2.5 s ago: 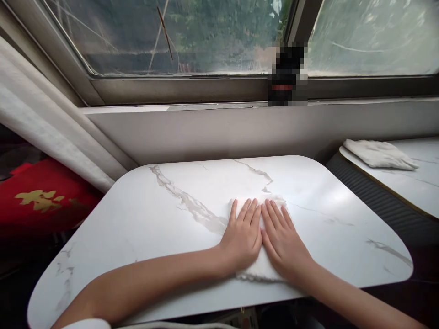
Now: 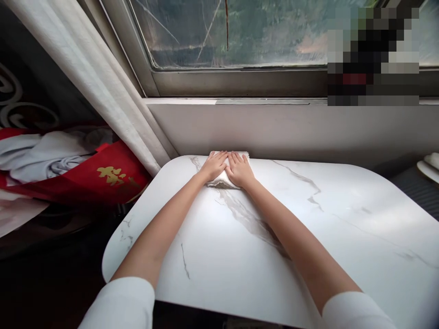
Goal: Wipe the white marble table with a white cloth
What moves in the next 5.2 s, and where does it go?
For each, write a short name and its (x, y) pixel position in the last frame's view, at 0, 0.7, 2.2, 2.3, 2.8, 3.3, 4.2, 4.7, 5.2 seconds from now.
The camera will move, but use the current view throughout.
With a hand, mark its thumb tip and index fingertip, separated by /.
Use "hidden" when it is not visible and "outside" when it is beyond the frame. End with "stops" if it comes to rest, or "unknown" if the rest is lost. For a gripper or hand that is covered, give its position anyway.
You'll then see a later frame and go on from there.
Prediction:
white wiping cloth: (226, 171) (171, 254) (170, 206) (162, 222) (161, 250) (212, 172) (244, 272) (255, 184) (275, 211)
left hand: (224, 163)/(229, 154) (164, 241)/(177, 217) (166, 191)/(175, 179) (158, 205)/(169, 190) (158, 235)/(170, 213) (210, 161)/(213, 154) (244, 254)/(245, 224) (255, 170)/(253, 163) (278, 193)/(270, 180)

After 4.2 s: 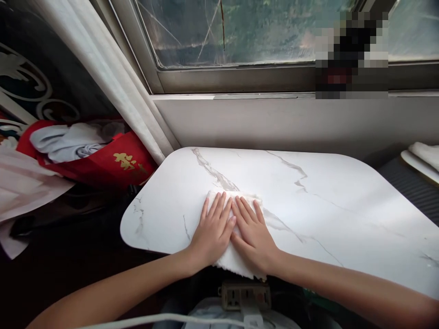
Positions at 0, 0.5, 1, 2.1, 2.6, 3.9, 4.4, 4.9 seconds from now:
white wiping cloth: (232, 232) (248, 171) (263, 191) (301, 165) (320, 191) (350, 173) (344, 175) (349, 241)
left hand: (232, 220)/(235, 198) (248, 157)/(247, 152) (265, 176)/(260, 166) (300, 153)/(300, 148) (320, 177)/(313, 165) (352, 161)/(345, 152) (346, 165)/(339, 154) (357, 231)/(349, 206)
right hand: (230, 229)/(228, 201) (249, 161)/(247, 152) (264, 181)/(260, 168) (304, 155)/(298, 148) (322, 180)/(318, 166) (354, 162)/(345, 153) (349, 165)/(341, 157) (356, 232)/(354, 204)

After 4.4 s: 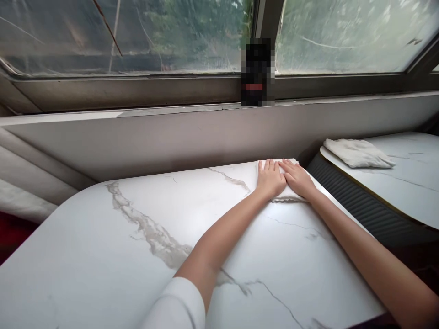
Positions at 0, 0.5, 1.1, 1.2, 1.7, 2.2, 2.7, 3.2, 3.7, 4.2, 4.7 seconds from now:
white wiping cloth: (283, 182) (292, 277) (245, 192) (238, 182) (240, 215) (218, 319) (197, 189) (191, 202) outside (147, 199) (140, 210)
left hand: (282, 172)/(276, 162) (297, 262)/(287, 227) (241, 181)/(240, 169) (236, 174)/(234, 163) (238, 203)/(236, 186) (216, 301)/(218, 255) (191, 180)/(194, 169) (185, 188)/(186, 177) outside/(144, 281) (142, 185)/(150, 177) (137, 194)/(145, 183)
right hand: (285, 172)/(278, 163) (297, 259)/(288, 229) (246, 180)/(241, 169) (240, 173)/(236, 163) (242, 201)/(235, 186) (228, 306)/(216, 265) (195, 180)/(195, 167) (186, 192)/(187, 177) outside/(107, 309) (142, 193)/(148, 176) (134, 203)/(141, 184)

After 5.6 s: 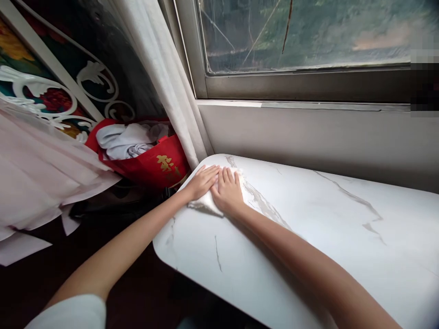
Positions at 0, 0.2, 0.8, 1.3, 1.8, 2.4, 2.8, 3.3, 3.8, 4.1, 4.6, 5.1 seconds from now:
white wiping cloth: (213, 191) (218, 171) (199, 193) (191, 244) (241, 174) (249, 194) (272, 296) (277, 207) (291, 179) (305, 215) outside (345, 196)
left hand: (216, 177)/(222, 170) (220, 158)/(226, 154) (201, 178)/(209, 170) (191, 219)/(203, 203) (243, 160)/(247, 156) (253, 177)/(254, 170) (276, 275)/(277, 237) (283, 190)/(283, 180) (295, 166)/(293, 160) (310, 196)/(307, 184) (375, 317)/(383, 279) (348, 185)/(345, 174)
right hand: (213, 183)/(221, 169) (218, 164)/(226, 154) (198, 186)/(209, 170) (180, 244)/(194, 210) (244, 165)/(249, 155) (250, 185)/(255, 170) (270, 285)/(269, 242) (282, 195)/(282, 180) (297, 171)/(296, 160) (311, 203)/(307, 185) (373, 327)/(384, 284) (354, 188)/(345, 174)

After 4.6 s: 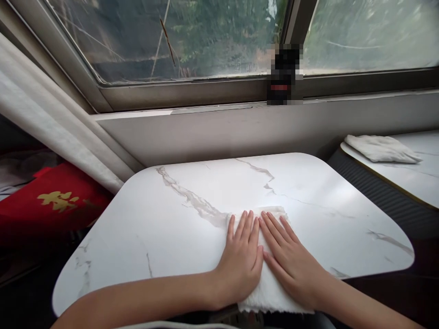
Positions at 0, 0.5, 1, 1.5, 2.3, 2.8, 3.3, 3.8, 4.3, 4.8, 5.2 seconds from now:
white wiping cloth: (264, 260) (254, 171) (274, 189) (322, 252) (291, 162) (316, 172) (351, 241) (303, 195) (277, 165) (286, 191) (291, 256)
left hand: (263, 246)/(265, 219) (252, 163)/(251, 155) (271, 180)/(267, 168) (329, 245)/(318, 215) (290, 155)/(286, 148) (316, 165)/(310, 156) (359, 236)/(346, 210) (305, 186)/(301, 173) (276, 158)/(272, 151) (284, 183)/(280, 171) (293, 246)/(290, 219)
right hand: (263, 253)/(258, 222) (256, 164)/(252, 155) (273, 181)/(267, 169) (325, 244)/(319, 216) (293, 155)/(286, 148) (319, 165)/(311, 157) (358, 238)/(351, 211) (308, 186)/(300, 173) (280, 159)/(272, 151) (287, 183)/(279, 171) (291, 251)/(286, 221)

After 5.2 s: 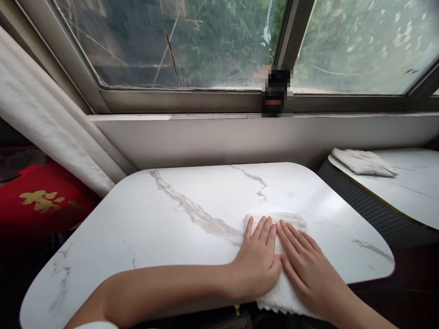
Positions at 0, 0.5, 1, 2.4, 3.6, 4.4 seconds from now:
white wiping cloth: (280, 263) (246, 197) (235, 173) (201, 197) (164, 289) (153, 184)
left hand: (282, 253)/(280, 226) (243, 183)/(243, 174) (232, 163)/(234, 160) (198, 188)/(201, 176) (162, 268)/(171, 236) (150, 173)/(155, 167)
right hand: (281, 259)/(276, 228) (246, 188)/(243, 176) (235, 167)/(233, 159) (202, 187)/(202, 176) (166, 287)/(160, 244) (151, 177)/(156, 167)

